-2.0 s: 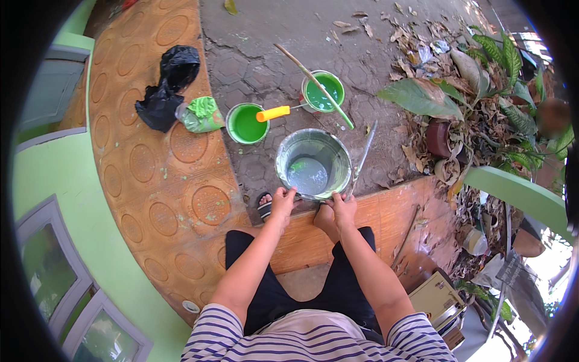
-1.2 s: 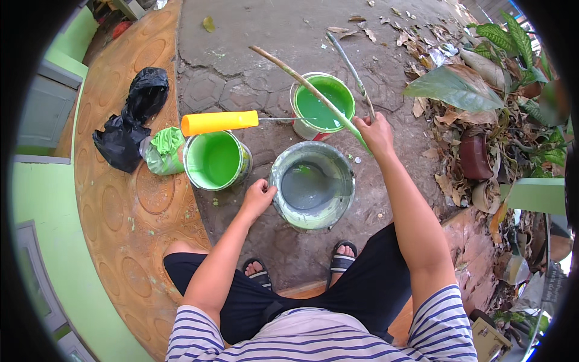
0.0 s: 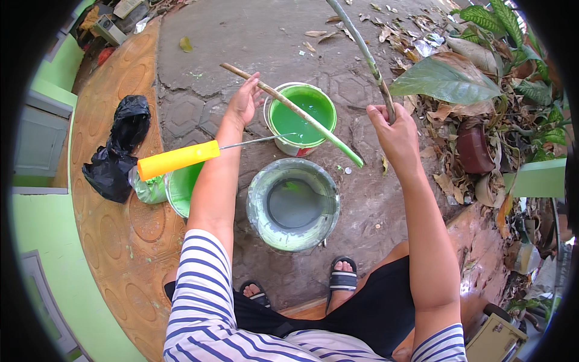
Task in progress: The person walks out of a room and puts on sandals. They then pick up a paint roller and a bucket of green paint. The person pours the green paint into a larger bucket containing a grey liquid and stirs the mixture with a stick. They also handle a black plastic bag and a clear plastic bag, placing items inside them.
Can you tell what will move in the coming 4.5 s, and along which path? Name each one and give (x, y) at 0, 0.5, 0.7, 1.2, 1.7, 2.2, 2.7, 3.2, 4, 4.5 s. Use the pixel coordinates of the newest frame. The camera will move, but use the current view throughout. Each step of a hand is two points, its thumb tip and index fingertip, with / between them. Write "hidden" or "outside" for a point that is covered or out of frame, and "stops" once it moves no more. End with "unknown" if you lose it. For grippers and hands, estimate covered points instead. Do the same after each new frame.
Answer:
grey stirring stick: (366, 54) (362, 57) (365, 54) (349, 57) (348, 65) (355, 59) (357, 62) (347, 55) (305, 51) (316, 43)
wooden stick with green tip: (295, 109) (267, 86) (245, 73) (148, 87) (97, 179) (137, 217) (153, 222) (147, 226) (150, 234) (150, 234)
paint roller with yellow handle: (208, 151) (208, 151) (208, 151) (208, 151) (208, 151) (208, 151) (208, 151) (208, 151) (202, 146) (179, 135)
left hand: (256, 79)/(259, 73) (229, 68)/(228, 60) (196, 62)/(195, 54) (105, 106)/(103, 113) (81, 204)/(79, 206) (136, 245)/(139, 240) (159, 245)/(161, 240) (153, 239)/(159, 241) (283, 128)/(276, 132) (277, 122)/(268, 122)
right hand: (373, 108)/(379, 116) (366, 105)/(373, 114) (368, 103)/(375, 112) (351, 106)/(362, 115) (348, 110)/(358, 117) (357, 106)/(370, 109) (362, 107)/(377, 107) (349, 96)/(362, 99) (319, 92)/(323, 92) (322, 88)/(331, 86)

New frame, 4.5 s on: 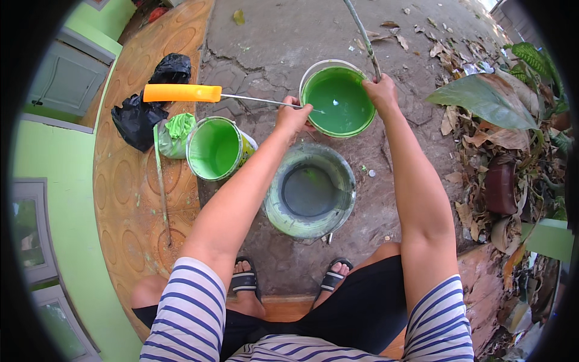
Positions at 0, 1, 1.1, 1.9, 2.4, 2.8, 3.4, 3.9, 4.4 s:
grey stirring stick: (365, 38) (325, 39) (325, 41) (352, 51) (364, 58) (387, 42) (332, 208) (309, 208) (316, 195)
red-labelled bucket of green paint: (337, 101) (325, 110) (325, 111) (335, 108) (341, 108) (342, 108) (327, 107) stops
paint roller with yellow handle: (212, 94) (185, 139) (185, 141) (206, 88) (239, 55) (256, 42) stops
left hand: (312, 106)/(303, 104) (295, 115)/(289, 109) (295, 116)/(290, 109) (306, 108)/(300, 104) (318, 102)/(310, 100) (323, 101)/(313, 100) (261, 192)/(255, 189) (280, 199)/(276, 199) (273, 196)/(267, 198)
right hand: (364, 83)/(374, 84) (367, 100)/(379, 99) (367, 101)/(380, 100) (373, 103)/(382, 102) (375, 105)/(384, 106) (399, 74)/(404, 95) (393, 234)/(386, 216) (343, 232)/(340, 211) (337, 223)/(338, 204)

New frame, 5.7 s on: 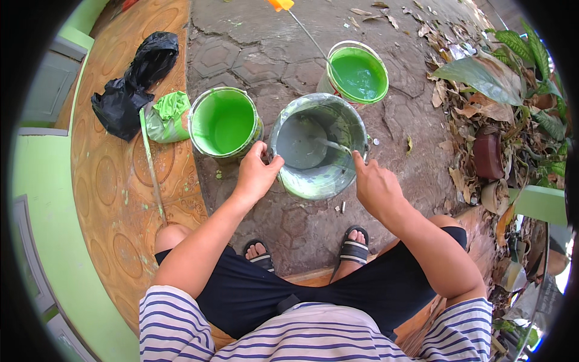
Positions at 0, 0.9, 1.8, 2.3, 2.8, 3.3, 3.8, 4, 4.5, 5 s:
grey stirring stick: (335, 146) (331, 139) (329, 155) (330, 148) (342, 148) (326, 161) (340, 135) (335, 142) (324, 144) (344, 151)
left hand: (281, 156)/(270, 156) (284, 158)/(279, 159) (287, 163)/(281, 168) (285, 165)/(282, 166) (283, 164)/(275, 166) (283, 162)/(274, 164) (282, 161)/(276, 164) (283, 161)/(278, 164) (281, 159)/(279, 162) (285, 162)/(283, 166)
right hand: (368, 176)/(364, 150) (353, 175)/(351, 156) (350, 175)/(350, 168) (353, 173)/(352, 167) (361, 171)/(361, 165) (351, 178)/(351, 171) (359, 163)/(356, 151) (355, 171)/(351, 157) (354, 171)/(351, 157) (388, 162)/(390, 158)

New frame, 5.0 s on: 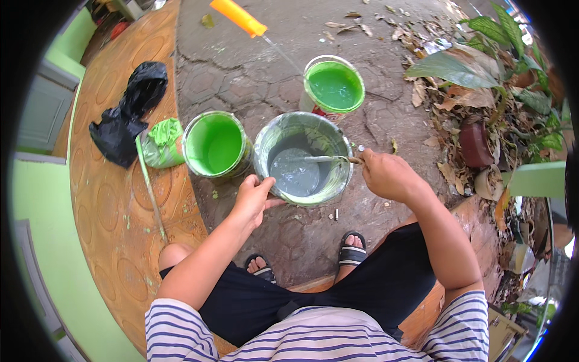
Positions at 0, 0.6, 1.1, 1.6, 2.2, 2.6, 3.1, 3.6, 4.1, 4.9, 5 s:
grey plastic bucket: (303, 158) (366, 162) (405, 144) (425, 144) (466, 130) (437, 144) (377, 150) (371, 163) stops
grey stirring stick: (326, 159) (385, 139) (405, 154) (488, 146) (506, 164) (494, 140) (392, 151) (396, 148) (388, 166) (382, 163) (381, 162)
left hand: (273, 176)/(272, 180) (347, 172)/(345, 176) (392, 142)/(392, 148) (407, 137)/(404, 140) (328, 158)/(328, 163) (310, 161)/(311, 166) (257, 176)/(261, 177) (251, 211)/(252, 200) (255, 221)/(254, 209) (301, 194)/(293, 190) (301, 193)/(293, 189)
right hand: (368, 164)/(371, 160) (393, 185)/(405, 176) (414, 182)/(422, 176) (451, 157)/(453, 165) (484, 156)/(479, 155) (461, 160)/(464, 169) (384, 189)/(391, 180) (393, 191)/(391, 190) (415, 186)/(427, 188) (411, 170)/(418, 162) (411, 170)/(418, 163)

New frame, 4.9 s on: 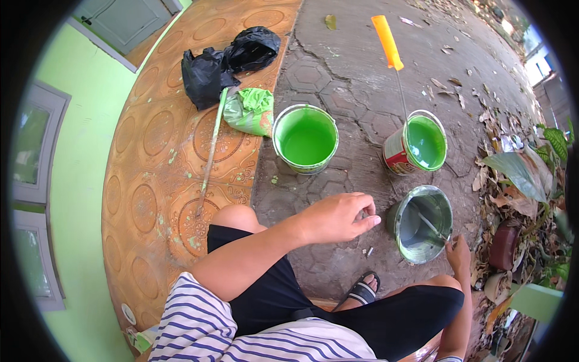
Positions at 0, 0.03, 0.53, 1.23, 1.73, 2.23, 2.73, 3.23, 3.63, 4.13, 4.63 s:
clear plastic bag smeared with green paint: (250, 111) (250, 111) (250, 111) (252, 111) (252, 110) (250, 108) (239, 98) (242, 89) (239, 91) (240, 93) (234, 94)
left hand: (378, 222)/(368, 214) (379, 221)/(369, 214) (237, 116)/(237, 119) (241, 105)/(246, 102) (244, 95)/(243, 93) (236, 81)/(234, 82) (217, 69)/(218, 70) (226, 71)/(226, 71) (225, 75)/(224, 76) (232, 77)/(232, 75) (221, 77)/(221, 77)
right hand: (448, 243)/(456, 240) (448, 244)/(456, 240) (455, 244)/(463, 241) (457, 250)/(459, 250) (449, 247)/(452, 248) (444, 248)/(448, 250) (445, 244)/(448, 247) (444, 239)/(447, 241) (438, 241)/(443, 244) (431, 246)/(435, 245) (408, 237)/(415, 236)

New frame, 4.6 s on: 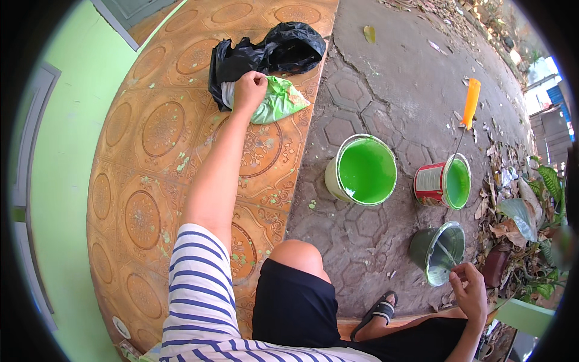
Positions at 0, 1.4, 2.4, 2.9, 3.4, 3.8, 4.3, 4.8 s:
clear plastic bag smeared with green paint: (278, 100) (270, 119) (278, 104) (245, 96) (224, 130) (245, 142) (253, 158) (248, 155)
black plastic bag: (294, 48) (294, 48) (304, 61) (313, 82) (271, 153) (279, 162) (289, 161) (282, 168)
left hand: (265, 77)/(263, 77) (238, 105)/(237, 106) (260, 85)/(257, 84) (220, 64)/(217, 62) (196, 89)/(196, 86) (224, 114)/(224, 110) (236, 140)/(235, 135) (236, 143)/(236, 137)
right hand: (454, 275)/(458, 274) (339, 87)/(337, 81) (328, 74)/(327, 71) (340, 83)/(338, 86) (298, 107)/(291, 115) (280, 132)/(280, 126) (266, 140)/(258, 124) (232, 134)/(235, 132)

